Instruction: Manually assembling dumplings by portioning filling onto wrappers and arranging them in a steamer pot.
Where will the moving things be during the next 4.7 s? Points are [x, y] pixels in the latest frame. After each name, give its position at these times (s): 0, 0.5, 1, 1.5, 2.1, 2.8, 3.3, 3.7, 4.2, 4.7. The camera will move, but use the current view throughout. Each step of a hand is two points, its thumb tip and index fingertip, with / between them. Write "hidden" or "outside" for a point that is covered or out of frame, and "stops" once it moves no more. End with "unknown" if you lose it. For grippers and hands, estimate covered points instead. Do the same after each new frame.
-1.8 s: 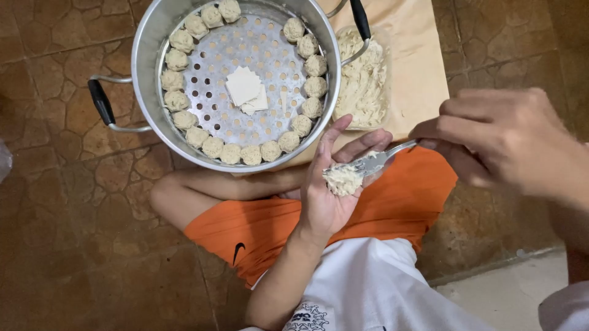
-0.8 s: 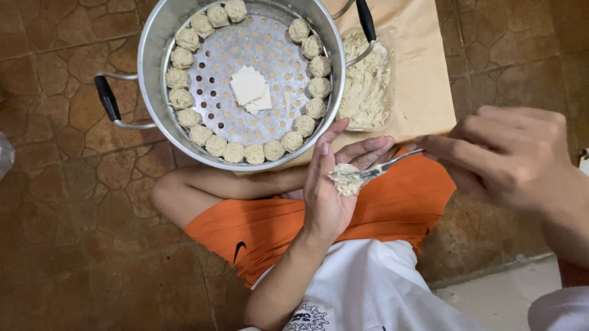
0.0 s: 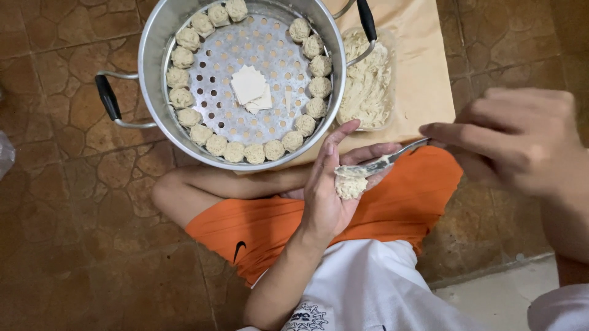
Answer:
metal fork: [410, 147] [410, 148] [415, 157] [419, 158] [421, 173] [414, 174] [410, 174] [416, 164] [412, 155] [417, 163]
dumpling with pale filling: [351, 185] [346, 183] [336, 179] [335, 179] [344, 175] [340, 174] [346, 177] [344, 181] [344, 180] [336, 180]
left hand: [331, 145]/[359, 124] [325, 146]/[353, 123] [326, 146]/[342, 117] [324, 149]/[340, 118] [327, 143]/[348, 129] [316, 145]/[337, 123] [322, 146]/[344, 126] [315, 147]/[346, 128] [316, 145]/[346, 125] [307, 146]/[337, 120]
right hand: [436, 134]/[424, 129] [441, 134]/[429, 132] [431, 152]/[434, 150] [440, 148]/[439, 151] [475, 178]/[455, 168] [464, 179]/[429, 169] [467, 169]/[426, 166] [469, 151]/[425, 153] [458, 143]/[418, 146] [457, 152]/[432, 157]

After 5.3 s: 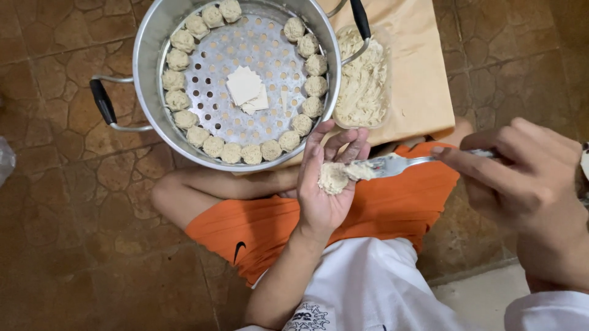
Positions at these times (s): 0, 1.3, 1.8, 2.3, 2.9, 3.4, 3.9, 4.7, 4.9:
metal fork: [423, 159] [433, 94] [392, 87] [387, 90] [386, 95] [392, 99] [402, 96] [416, 140] [411, 149]
dumpling with pale filling: [333, 178] [332, 172] [334, 158] [332, 158] [331, 157] [329, 156] [328, 154] [343, 164] [348, 170]
left hand: [319, 147]/[332, 126] [321, 146]/[343, 134] [327, 137]/[346, 127] [326, 135]/[348, 129] [326, 135]/[347, 130] [322, 133]/[346, 124] [320, 133]/[346, 122] [328, 133]/[361, 122] [331, 134]/[369, 125]
right hand: [472, 143]/[443, 153] [454, 81]/[481, 97] [392, 75]/[422, 83] [397, 74]/[418, 79] [396, 87]/[421, 95] [389, 88]/[418, 98] [406, 90]/[428, 94] [427, 131]/[447, 137] [413, 141]/[454, 146]

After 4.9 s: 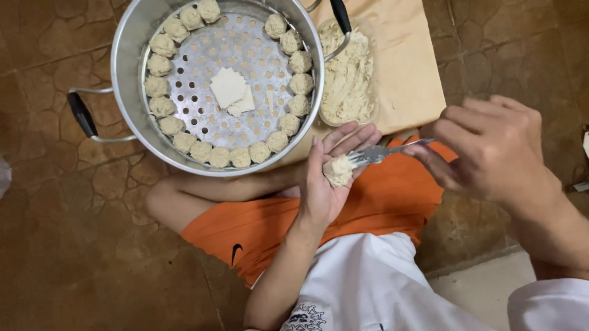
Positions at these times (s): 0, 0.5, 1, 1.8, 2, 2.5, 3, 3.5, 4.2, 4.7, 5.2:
metal fork: [398, 149] [384, 164] [394, 162] [396, 162] [396, 162] [400, 165] [400, 165] [398, 176] [407, 178] [407, 182] [405, 185]
dumpling with pale filling: [337, 172] [330, 173] [333, 183] [329, 186] [325, 185] [322, 184] [327, 183] [321, 186] [316, 177] [319, 180] [316, 182]
left hand: [317, 136]/[356, 125] [308, 139]/[350, 128] [310, 148]/[356, 137] [317, 154]/[338, 134] [296, 155]/[335, 133] [287, 158]/[327, 135] [309, 166]/[332, 138] [278, 176]/[321, 138] [300, 148]/[307, 126] [307, 154]/[306, 132] [296, 158]/[302, 139]
right hand: [400, 141]/[442, 144] [420, 166]/[410, 163] [419, 149]/[419, 156] [428, 149]/[421, 158] [427, 152]/[412, 155] [426, 154]/[420, 159] [439, 157]/[418, 160] [435, 169]/[422, 171] [460, 166]/[435, 172] [451, 166]/[430, 174] [455, 172]/[429, 179]

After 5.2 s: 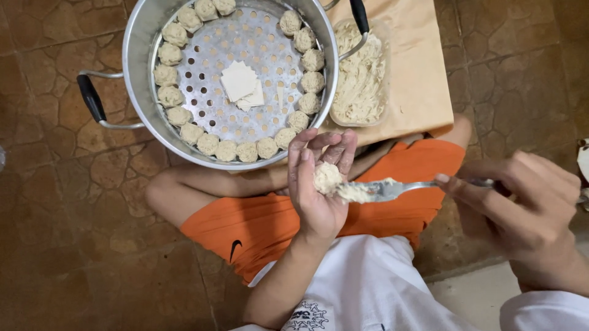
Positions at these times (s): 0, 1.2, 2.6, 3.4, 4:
metal fork: [419, 185] [410, 185] [398, 192] [413, 167] [395, 187]
left hand: [309, 153]/[316, 134] [324, 153]/[330, 134] [312, 151]/[320, 128] [325, 156]/[330, 129] [315, 149]/[322, 127]
right hand: [470, 174]/[443, 179] [452, 179]/[429, 184] [447, 205]/[422, 188] [463, 161]/[433, 161] [436, 182]/[420, 188]

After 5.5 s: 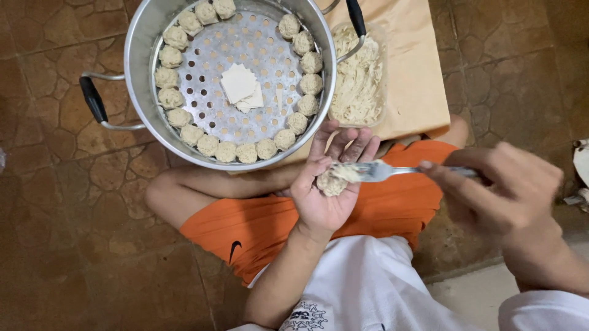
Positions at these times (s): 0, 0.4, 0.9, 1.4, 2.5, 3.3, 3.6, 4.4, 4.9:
metal fork: [407, 170] [413, 167] [409, 166] [381, 165] [400, 168] [403, 168] [394, 169] [405, 168] [397, 169]
left hand: [330, 159]/[336, 126] [322, 159]/[332, 127] [327, 153]/[335, 127] [320, 153]/[330, 116] [315, 153]/[319, 122] [313, 147]/[328, 127] [319, 150]/[330, 128] [305, 147]/[320, 127] [307, 149]/[321, 123]
right hand: [445, 168]/[424, 168] [452, 161]/[435, 168] [450, 153]/[432, 164] [408, 168]/[392, 160] [434, 166]/[419, 165] [451, 162]/[419, 163] [430, 166]/[410, 166] [446, 158]/[426, 166] [432, 164]/[414, 167]

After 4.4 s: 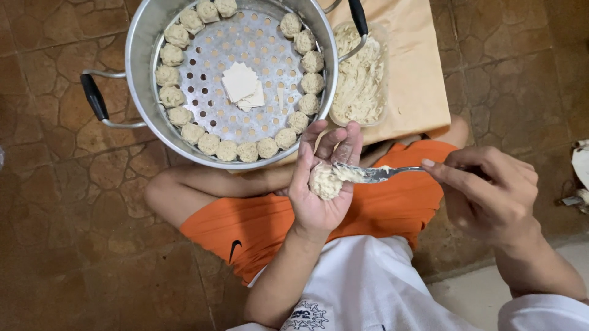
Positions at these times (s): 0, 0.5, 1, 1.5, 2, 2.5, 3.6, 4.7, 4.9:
dumpling with pale filling: [326, 181] [327, 182] [327, 182] [327, 181] [332, 186] [327, 183] [331, 186] [337, 179] [333, 178]
left hand: [307, 146]/[323, 127] [309, 149]/[324, 123] [313, 149]/[319, 123] [306, 148]/[321, 124] [324, 156]/[331, 130] [310, 151]/[326, 130] [312, 148]/[331, 128] [336, 148]/[345, 120] [329, 153]/[329, 123]
right hand: [448, 158]/[428, 167] [434, 164]/[416, 167] [446, 156]/[425, 160] [464, 161]/[440, 159] [450, 158]/[430, 162] [454, 163]/[421, 166] [467, 150]/[427, 154] [455, 151]/[421, 153] [468, 159]/[427, 157]

